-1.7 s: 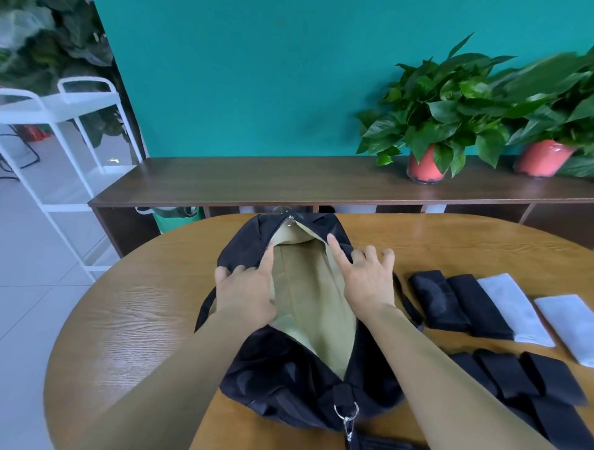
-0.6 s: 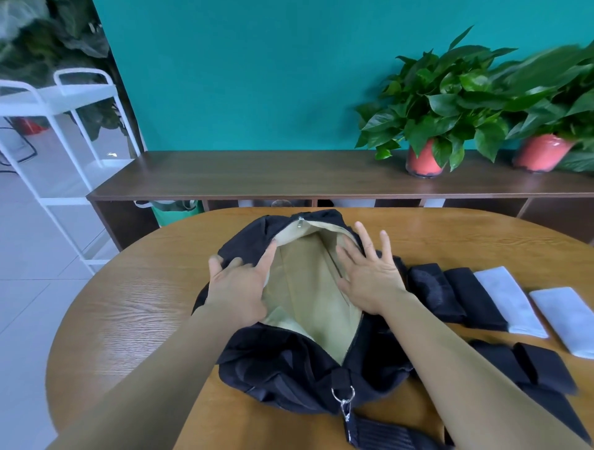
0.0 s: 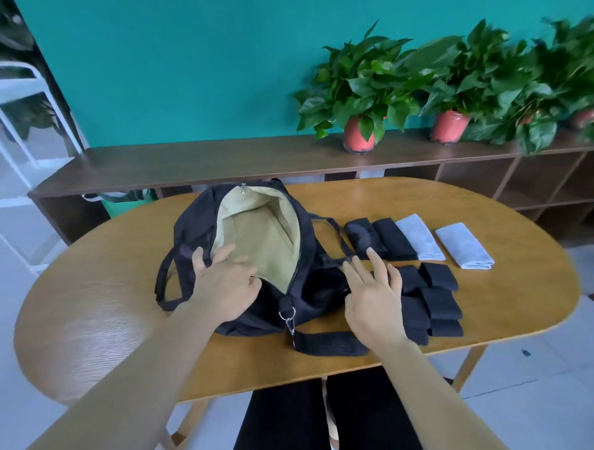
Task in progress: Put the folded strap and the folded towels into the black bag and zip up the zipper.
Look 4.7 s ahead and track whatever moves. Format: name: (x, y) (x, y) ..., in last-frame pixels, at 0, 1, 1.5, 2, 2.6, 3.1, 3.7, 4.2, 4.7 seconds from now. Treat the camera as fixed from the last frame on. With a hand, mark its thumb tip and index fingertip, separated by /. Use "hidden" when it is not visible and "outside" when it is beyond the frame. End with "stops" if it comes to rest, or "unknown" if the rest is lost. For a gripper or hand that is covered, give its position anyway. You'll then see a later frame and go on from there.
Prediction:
folded black strap: (414, 314) (414, 314) (402, 317) (408, 314) (254, 229) (231, 235) (232, 225) stops
folded black strap: (417, 336) (417, 336) (417, 336) (417, 336) (417, 336) (417, 336) (417, 336) (417, 336) (405, 316)
left hand: (252, 271)/(259, 270) (242, 282)/(252, 272) (240, 282)/(251, 272) (231, 277)/(247, 263) (219, 243)/(222, 219) (209, 253)/(210, 211) (210, 254)/(209, 208) (231, 257)/(215, 219) (231, 268)/(221, 240)
right hand: (356, 292)/(350, 269) (410, 346)/(401, 311) (408, 336)/(393, 312) (418, 327)/(401, 306) (285, 256)/(267, 243) (244, 242)/(231, 224) (242, 239)/(229, 226) (338, 294)/(321, 267) (404, 361)/(397, 331)

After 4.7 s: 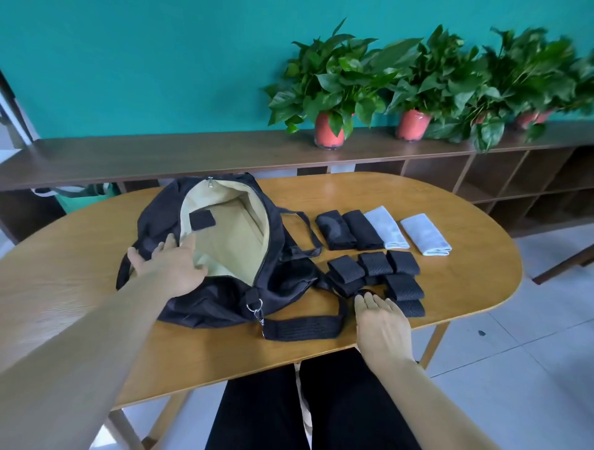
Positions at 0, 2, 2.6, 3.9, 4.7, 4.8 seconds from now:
folded black strap: (373, 302) (223, 218) (217, 211) stops
folded black strap: (346, 268) (346, 268) (346, 268) (299, 207) (204, 238) (202, 237)
left hand: (201, 261)/(190, 233) (188, 239)/(185, 194) (190, 241)/(190, 197) (187, 245)/(187, 201) (176, 231)/(174, 188) (177, 232)/(174, 189)
right hand: (372, 342)/(365, 315) (232, 220)/(222, 202) (230, 221)/(221, 214) (306, 203)/(299, 191) (224, 241)/(208, 237) (218, 232)/(200, 228)

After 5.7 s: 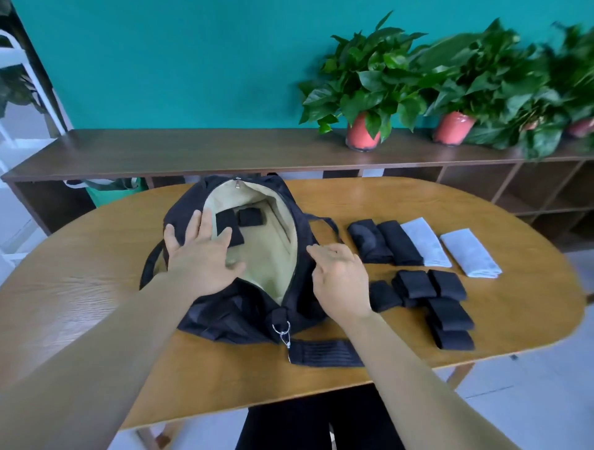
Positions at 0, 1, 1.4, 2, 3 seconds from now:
folded black strap: (383, 295) (370, 277) (266, 225) hidden (253, 228)
left hand: (244, 258)/(230, 225) (230, 256)/(221, 226) (220, 238)/(216, 213) (217, 240)/(214, 201) (240, 256)/(233, 224)
right hand: (325, 272)/(312, 261) (374, 274)/(369, 265) (306, 250)/(293, 239) unknown

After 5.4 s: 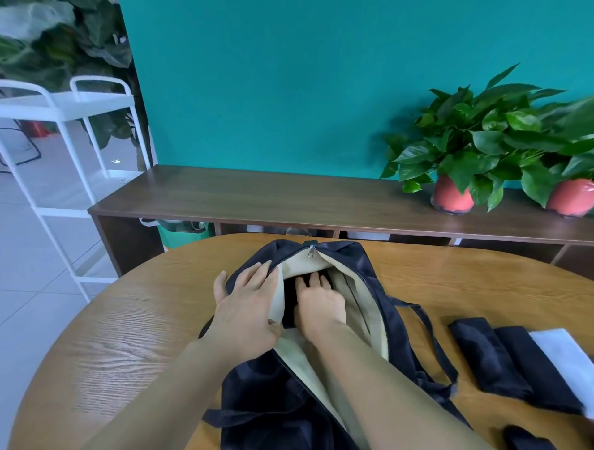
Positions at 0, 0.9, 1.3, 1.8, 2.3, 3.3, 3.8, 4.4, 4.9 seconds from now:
black duffel bag: (316, 357) (315, 352) (319, 372) (329, 372) (334, 376) (312, 352) (309, 350) (311, 351) (316, 367)
folded black strap: (527, 440) (527, 440) (527, 440) (514, 431) (501, 421) (328, 281) (320, 279) stops
left hand: (273, 313)/(277, 258) (272, 318)/(275, 258) (294, 334)/(292, 276) (324, 381)/(316, 338) (308, 377)/(304, 332) (280, 309)/(280, 257) (277, 315)/(281, 260) (278, 321)/(281, 265) (292, 321)/(297, 277)
right hand: (302, 308)/(304, 279) (296, 300)/(294, 284) (327, 301)/(318, 290) outside/(512, 447) outside (329, 328)/(325, 304) (321, 295)/(313, 268) (321, 293)/(314, 271) (325, 296)/(319, 273)

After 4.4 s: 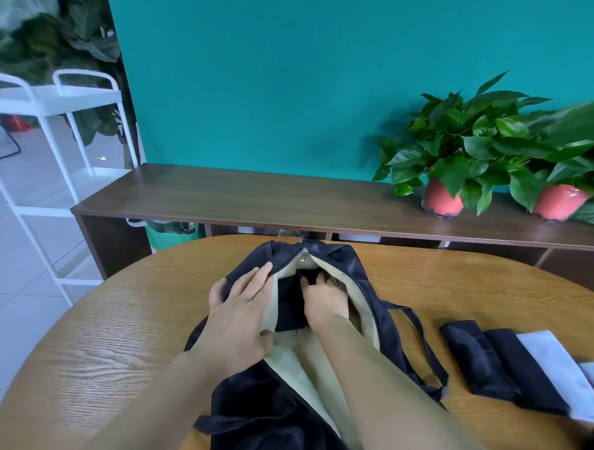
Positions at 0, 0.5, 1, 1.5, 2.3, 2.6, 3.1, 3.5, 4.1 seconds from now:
black duffel bag: (304, 356) (309, 373) (317, 376) (324, 385) (325, 381) (323, 380) (311, 376) (299, 368) (300, 372)
folded black strap: outside outside outside outside (488, 439) (492, 433) (347, 330) hidden hidden
left hand: (270, 326)/(274, 269) (286, 327)/(290, 281) (318, 374)/(323, 334) (333, 388)/(336, 342) (302, 377)/(307, 333) (289, 367)/(294, 328) (275, 336)/(278, 304) (260, 333)/(266, 271) (269, 335)/(272, 275)
right hand: (314, 296)/(307, 274) (318, 300)/(313, 276) (497, 439)/(474, 408) outside outside outside (352, 350)/(340, 317) unknown

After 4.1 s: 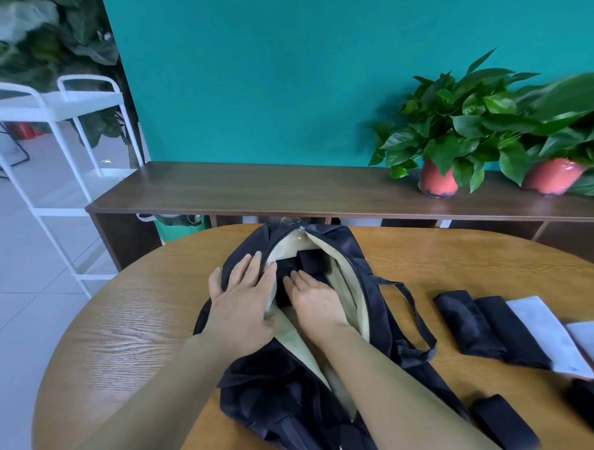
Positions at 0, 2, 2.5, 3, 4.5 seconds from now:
black duffel bag: (302, 339) (304, 342) (301, 333) (302, 342) (322, 345)
folded black strap: (504, 422) (325, 281) (320, 279) (316, 277) (316, 277)
folded black strap: outside outside outside outside (478, 399)
folded black strap: outside outside outside outside (482, 424)
left hand: (273, 308)/(273, 255) (278, 310)/(275, 265) (282, 309)/(277, 265) (291, 316)/(282, 269) (309, 353)/(299, 305)

